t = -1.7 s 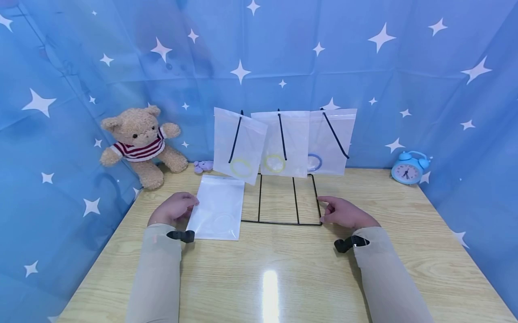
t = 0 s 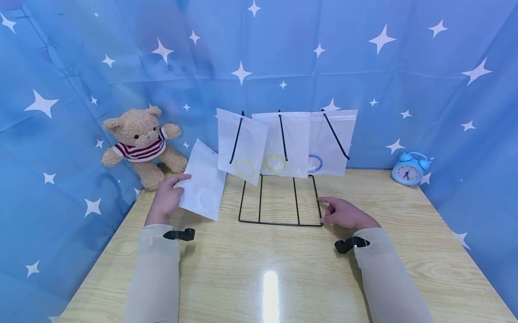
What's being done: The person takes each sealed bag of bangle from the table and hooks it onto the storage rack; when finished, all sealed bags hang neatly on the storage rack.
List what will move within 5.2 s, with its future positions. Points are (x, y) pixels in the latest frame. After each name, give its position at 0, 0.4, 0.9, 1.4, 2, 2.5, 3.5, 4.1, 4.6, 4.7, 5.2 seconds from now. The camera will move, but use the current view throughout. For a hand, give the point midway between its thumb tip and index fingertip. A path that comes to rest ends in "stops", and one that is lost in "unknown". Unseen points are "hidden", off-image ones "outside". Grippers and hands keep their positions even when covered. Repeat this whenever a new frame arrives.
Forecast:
sealed bag with white bangle: (204, 181) (194, 165) (184, 158) (181, 156) (179, 156) (195, 162) (242, 192) (258, 191) (260, 185) stops
left hand: (190, 182) (180, 174) (170, 172) (166, 173) (165, 173) (177, 174) (219, 185) (231, 188) (232, 184) stops

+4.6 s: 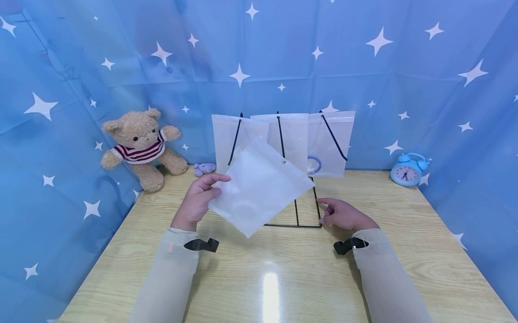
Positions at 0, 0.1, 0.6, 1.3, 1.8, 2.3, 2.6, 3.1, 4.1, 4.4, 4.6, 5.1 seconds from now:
sealed bag with white bangle: (259, 187) (260, 187) (260, 183) (259, 167) (265, 172) (269, 176) (272, 176) (271, 176) (267, 169) (265, 164) (264, 161) (263, 157)
left hand: (231, 185) (232, 185) (233, 183) (235, 180) (242, 186) (248, 195) (250, 198) (250, 196) (249, 189) (250, 187) (251, 184) (253, 183)

